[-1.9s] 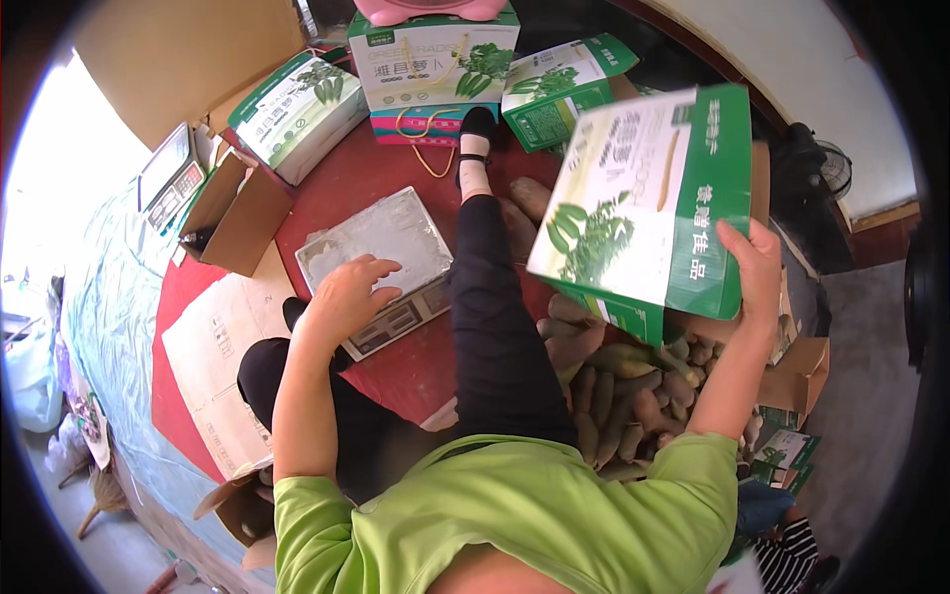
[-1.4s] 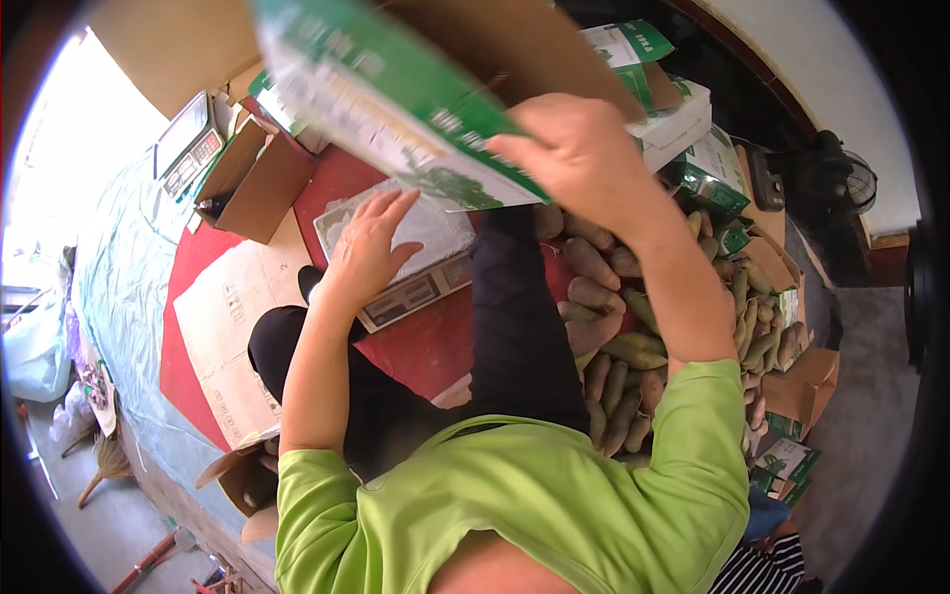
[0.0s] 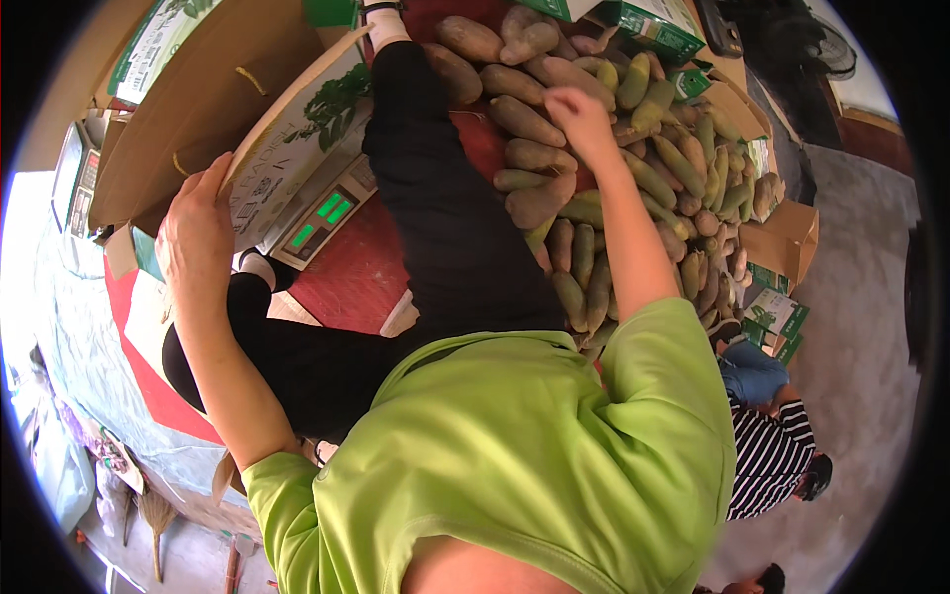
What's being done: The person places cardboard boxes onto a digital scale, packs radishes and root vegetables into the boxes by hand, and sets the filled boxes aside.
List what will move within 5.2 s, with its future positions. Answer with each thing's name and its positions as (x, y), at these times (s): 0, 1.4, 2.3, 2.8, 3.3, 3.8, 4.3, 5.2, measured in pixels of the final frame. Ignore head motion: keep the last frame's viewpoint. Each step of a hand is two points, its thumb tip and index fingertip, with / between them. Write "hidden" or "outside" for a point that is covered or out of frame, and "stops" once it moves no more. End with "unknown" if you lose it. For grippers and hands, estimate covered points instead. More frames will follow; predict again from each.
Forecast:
green and white cardboard radish box: (252, 141) (226, 141) (223, 142) (212, 144) (239, 141) (253, 137) (256, 119) (227, 141)
long green radish: hidden (591, 248) (274, 14) (274, 116) hidden hidden hidden (299, 71)
right hand: (548, 102)/(546, 94) (603, 265)/(609, 251) (365, 5)/outside (274, 88)/(252, 94) (516, 56)/(508, 42) (557, 262)/(561, 258) (569, 209)/(595, 192) (541, 199)/(551, 175)

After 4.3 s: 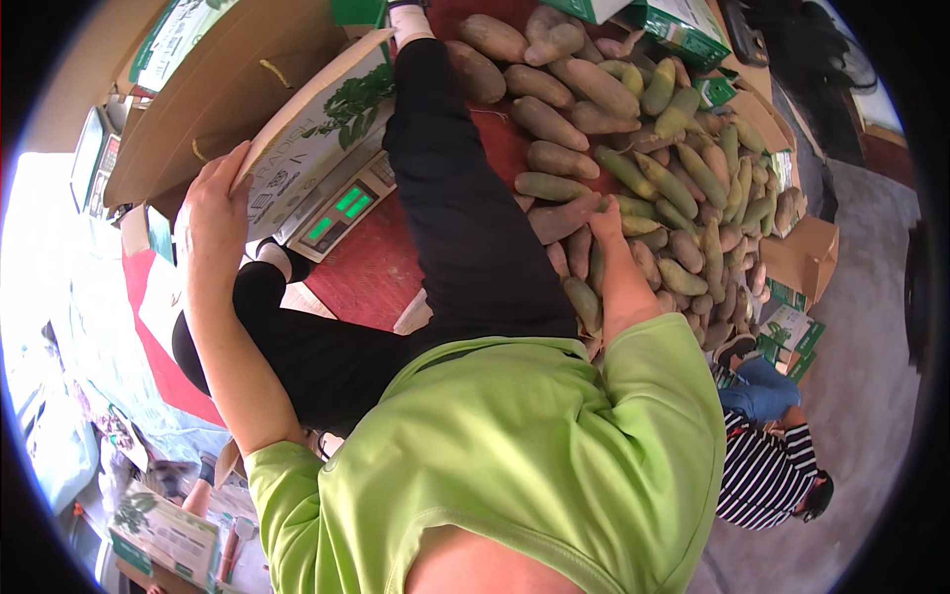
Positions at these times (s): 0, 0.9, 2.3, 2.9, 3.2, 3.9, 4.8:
green and white cardboard radish box: (267, 119) (239, 140) (251, 146) (260, 140) (256, 137) (234, 143) (231, 144)
pinkish tapered radish: (563, 218) (547, 208) (230, 146) hidden hidden hidden hidden
thick green radish: (597, 264) (597, 264) (597, 264) (597, 264) (597, 264) (555, 251) outside
right hand: (583, 213)/(610, 196) (555, 202)/(566, 177) (496, 49)/(496, 37) (567, 274)/(571, 260) (566, 279)/(564, 271) (580, 274)/(580, 257) outside

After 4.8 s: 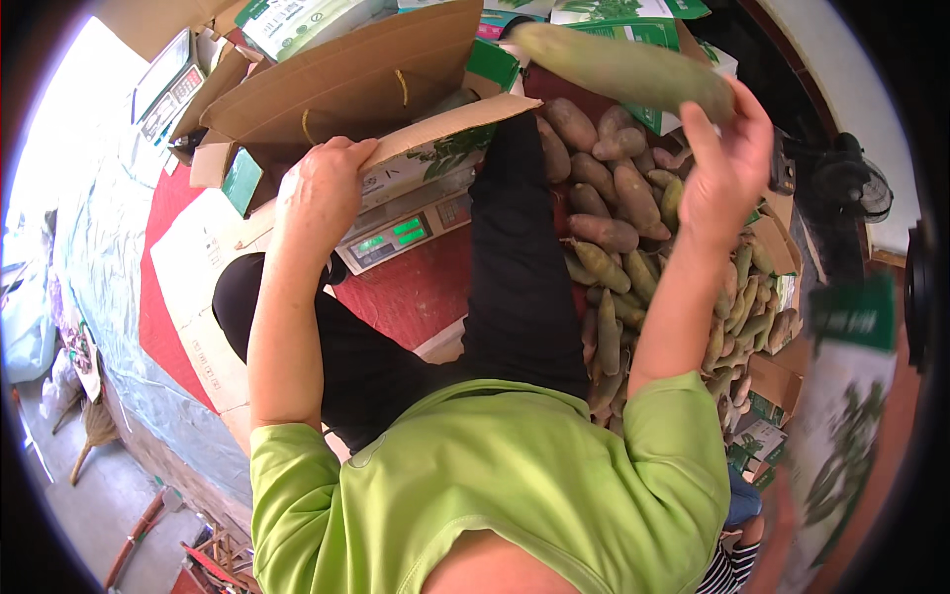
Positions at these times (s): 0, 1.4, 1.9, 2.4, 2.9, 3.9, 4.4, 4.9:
green and white cardboard radish box: (364, 126) (382, 131) (376, 121) (369, 124) (370, 123) (386, 137) (391, 133) (378, 133)
thick green radish: (620, 70) (409, 114) (409, 114) (409, 114) (409, 114) hidden hidden hidden
yellow-green radish: (600, 266) (600, 266) (617, 275) (634, 259) (594, 63) hidden hidden (409, 114)
right hand: (689, 101)/(728, 78) (575, 251)/(580, 232) (574, 263)/(576, 259) (671, 254)/(670, 255) (697, 90)/(689, 83) (598, 304)/(597, 301) (568, 292)/(573, 284) (551, 267)/(547, 253)

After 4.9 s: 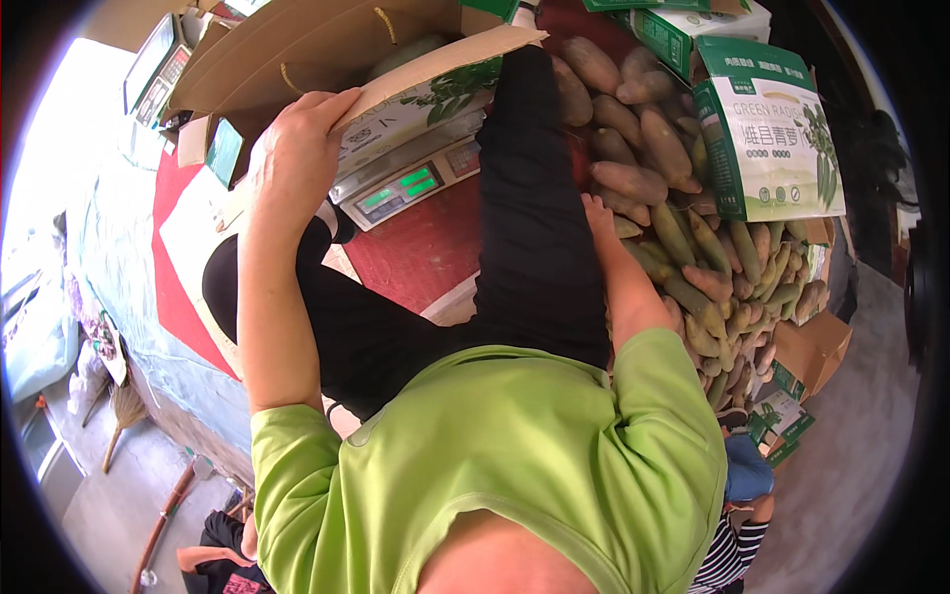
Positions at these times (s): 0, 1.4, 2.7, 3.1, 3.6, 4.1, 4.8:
green and white cardboard radish box: (364, 82) (344, 82) hidden (380, 67) (369, 85) (352, 82) (349, 86)
pale green radish: (619, 224) outside hidden hidden (406, 57) stops
long olive-green radish: (689, 297) (689, 297) (689, 297) (688, 301) (671, 280) (655, 224) (386, 25)
right hand: (577, 217)/(572, 201) outside (701, 291)/(703, 288) (727, 322)/(723, 334) (721, 296)/(714, 292) (704, 223)/(691, 221) outside

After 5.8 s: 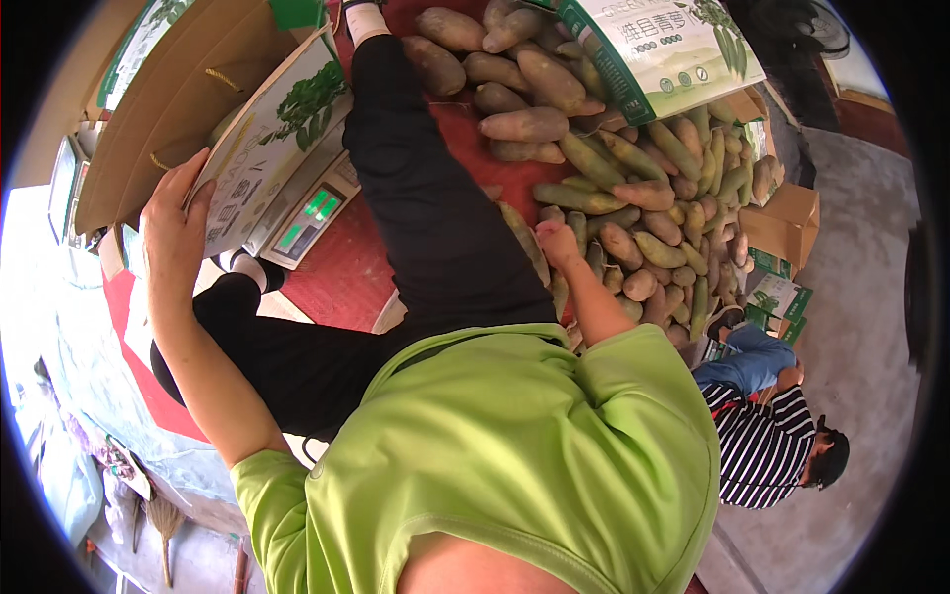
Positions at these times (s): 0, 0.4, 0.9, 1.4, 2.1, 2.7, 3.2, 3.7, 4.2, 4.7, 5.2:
green and white cardboard radish box: (230, 141) (222, 156) (221, 149) (212, 158) (202, 158) (202, 159) (249, 124) (228, 142) (216, 155) (212, 156) (196, 163)
short green radish: (577, 233) (577, 233) (574, 243) (576, 232) (529, 1) (223, 109) stops
left hand: (206, 180)/(205, 150) (193, 192)/(189, 156) (206, 190)/(199, 154) (207, 189)/(199, 156) (219, 186)/(210, 159) (202, 193)/(193, 160) (194, 176)/(188, 148) (184, 186)/(178, 160) (189, 176)/(178, 150) (195, 179)/(179, 154) (196, 183)/(180, 160)
right hand: (538, 235)/(539, 230) (565, 220)/(586, 209) (564, 230)/(586, 212) (569, 242)/(583, 220) (594, 16)/outside (437, 37)/(437, 20) (551, 237)/(551, 231) (537, 230)/(539, 225) (606, 183)/(624, 178) (619, 180)/(631, 176) (626, 186)/(630, 185)

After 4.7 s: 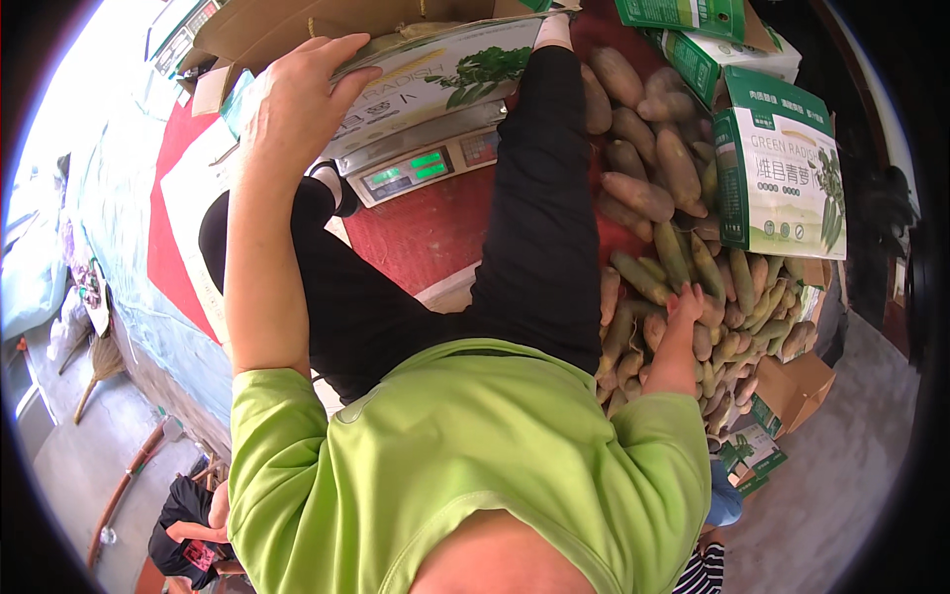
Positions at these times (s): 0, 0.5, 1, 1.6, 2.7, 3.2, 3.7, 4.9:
green and white cardboard radish box: (389, 62) (370, 57) (355, 46) (351, 53) (389, 67) (384, 62) (380, 60) (205, 274)
small reddish-brown radish: (656, 331) (656, 327) (676, 162) (342, 53) (353, 76) stops
left hand: (360, 72)/(354, 39) (360, 76)/(353, 45) (376, 103)/(358, 98) (373, 114)/(363, 96) (161, 89)/(168, 76) (239, 94)/(245, 111) (258, 95)/(253, 98) (160, 359)/(169, 335)
right hand: (684, 278)/(694, 280) (690, 288)/(693, 288) (692, 205)/(692, 191) outside (538, 3)/outside (540, 15)/(540, 7) (536, 25)/(535, 14) (201, 178)/(214, 137)

